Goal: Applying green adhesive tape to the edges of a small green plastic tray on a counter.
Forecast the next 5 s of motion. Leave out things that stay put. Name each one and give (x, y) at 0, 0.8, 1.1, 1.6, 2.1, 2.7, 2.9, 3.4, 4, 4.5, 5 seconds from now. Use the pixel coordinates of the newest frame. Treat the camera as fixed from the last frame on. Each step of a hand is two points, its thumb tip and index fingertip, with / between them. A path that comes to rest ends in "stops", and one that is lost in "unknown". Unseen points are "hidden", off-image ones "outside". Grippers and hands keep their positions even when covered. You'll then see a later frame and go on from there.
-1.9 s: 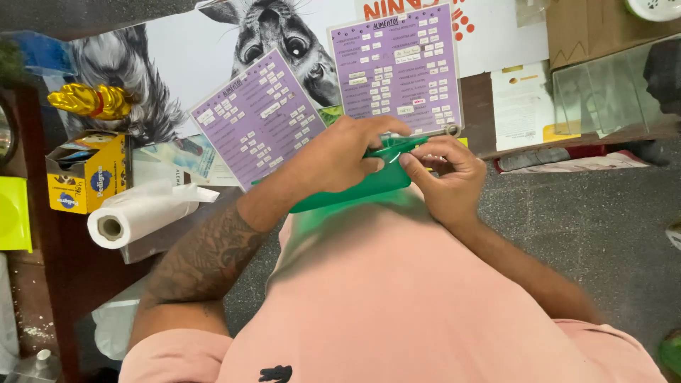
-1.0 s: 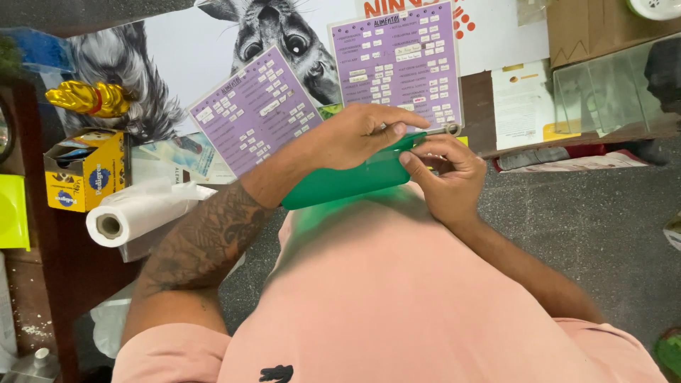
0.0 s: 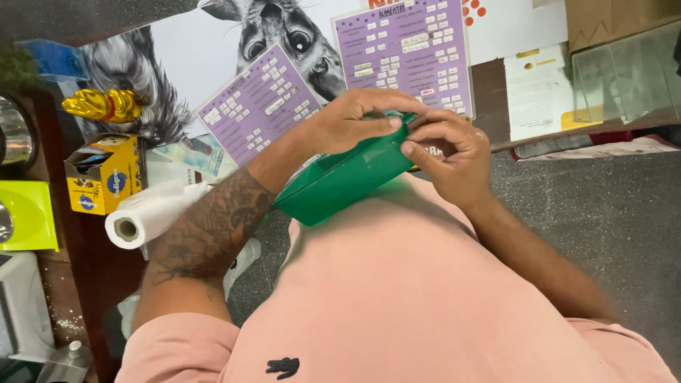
green plastic tray: (347, 176) (354, 176) (355, 164) (364, 171) (366, 170) (364, 169) (363, 171) (356, 176) stops
left hand: (405, 121)/(429, 107) (384, 138)/(402, 124) (387, 122)/(404, 107) (382, 143)/(399, 120) (390, 143)/(398, 122) (387, 138)/(398, 122) (389, 138)/(394, 121) (395, 131)/(403, 127) (391, 129)/(396, 129) (388, 131)/(395, 132) (396, 137)/(397, 134)
right hand: (403, 143)/(411, 136) (407, 143)/(416, 134) (410, 138)/(416, 130) (416, 135)/(423, 130) (394, 156)/(401, 155) (394, 155)/(397, 155) (394, 157)/(397, 155) (406, 147)/(412, 143) (415, 137)/(419, 134) (419, 139)/(423, 135) (396, 175)/(402, 166)

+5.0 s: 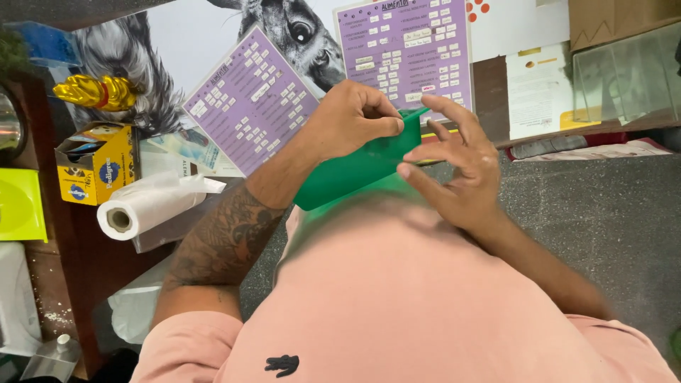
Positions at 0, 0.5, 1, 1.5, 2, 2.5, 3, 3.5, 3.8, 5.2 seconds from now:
right hand: (399, 166)/(406, 156) (397, 152)/(413, 145) (398, 141)/(416, 136) (397, 133)/(422, 135) (409, 133)/(425, 132) (392, 169)/(406, 162) (396, 140)/(414, 143) (392, 144)/(412, 143) (389, 141)/(413, 143) (367, 193)/(384, 183)

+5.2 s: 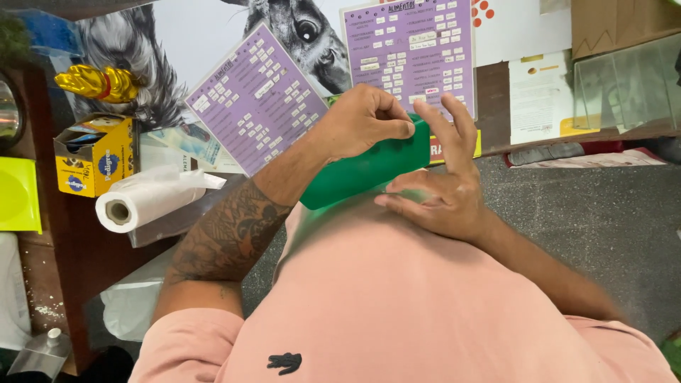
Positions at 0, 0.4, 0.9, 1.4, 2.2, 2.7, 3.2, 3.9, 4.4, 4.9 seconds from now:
left hand: (410, 131)/(409, 127) (412, 132)/(412, 129) (412, 133)/(411, 130) (413, 134)/(411, 133) (407, 143)/(409, 141) (411, 140)/(410, 141) (413, 141)/(411, 141) (411, 145)/(411, 142) (411, 150)/(411, 146) (415, 150)/(413, 147)
right hand: (374, 192)/(392, 182) (395, 147)/(416, 142) (403, 145)/(423, 145) (402, 145)/(426, 148) (397, 141)/(433, 140) (413, 139)/(432, 144) (420, 137)/(431, 141) (424, 137)/(434, 140) stops

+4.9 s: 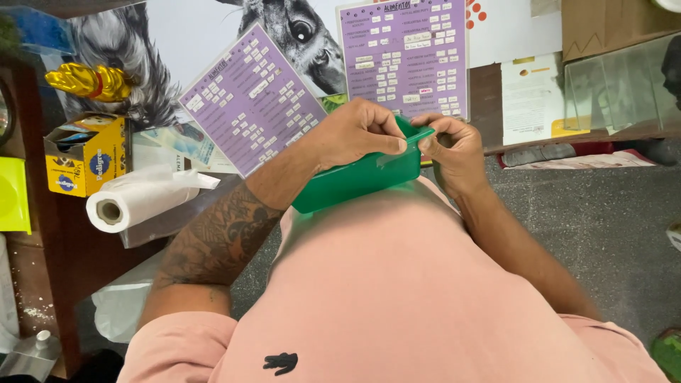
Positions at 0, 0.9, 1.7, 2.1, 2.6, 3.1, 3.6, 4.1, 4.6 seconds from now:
green plastic tray: (356, 172) (353, 170) (362, 151) (361, 154) (361, 150) (362, 154) (362, 157) (362, 162) (363, 155)
left hand: (407, 149)/(405, 146) (401, 157)/(403, 142) (375, 130)/(376, 116) (379, 129)/(369, 129) (377, 124)/(370, 130) (382, 129)/(371, 136) (382, 132)/(372, 139) (383, 138)/(374, 142) (383, 135)/(383, 126)
right hand: (417, 141)/(431, 141) (411, 165)/(410, 147) (424, 137)/(416, 124) (416, 140)/(410, 125) (417, 141)/(409, 127) (414, 143)/(408, 132) (412, 146)/(404, 136) (388, 152)/(406, 147) (422, 135)/(418, 128)

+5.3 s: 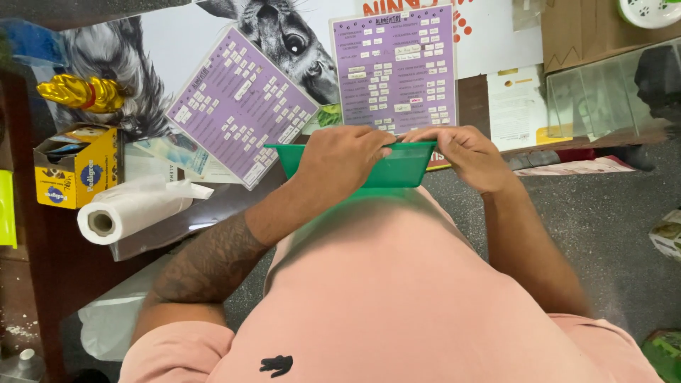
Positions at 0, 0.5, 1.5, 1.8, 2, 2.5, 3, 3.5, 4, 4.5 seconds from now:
green plastic tray: (360, 167) (356, 171) (384, 162) (379, 169) (358, 176) stops
small roll of clear tape: hidden hidden (449, 132) (472, 100) (483, 76) (428, 141) (429, 151) (429, 153) (430, 160) (428, 161)
left hand: (390, 147)/(388, 140) (389, 160)/(388, 145) (372, 162)/(379, 120) (382, 146)/(382, 99) (392, 127)/(387, 78) (413, 132)/(425, 104) (417, 145)/(407, 136) (407, 127)/(405, 105) (407, 157)/(412, 139) (409, 158)/(411, 141)
right hand: (440, 130)/(410, 143) (422, 134)/(404, 144) (445, 146)/(449, 136) (462, 113)/(470, 105) (471, 90)/(482, 82) (425, 155)/(434, 145) (430, 163)/(432, 155) (429, 168)/(433, 157) (433, 156)/(431, 169) (430, 156)/(434, 171)

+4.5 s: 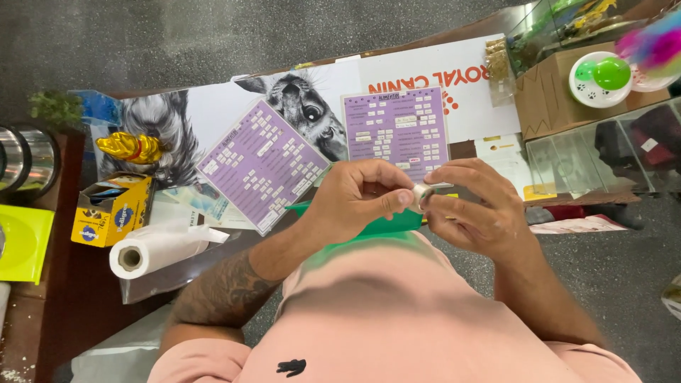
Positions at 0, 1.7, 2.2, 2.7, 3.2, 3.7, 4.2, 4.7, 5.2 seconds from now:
small roll of clear tape: (422, 197) hidden hidden hidden (448, 188) (460, 161) stops
left hand: (408, 197)/(410, 185) (532, 304)/(492, 244) (469, 325)/(446, 274) (404, 328)/(397, 323) (337, 347)/(334, 365) (380, 320)/(363, 346) (425, 313)/(409, 318) (425, 225)/(400, 215) (400, 218)/(396, 209)

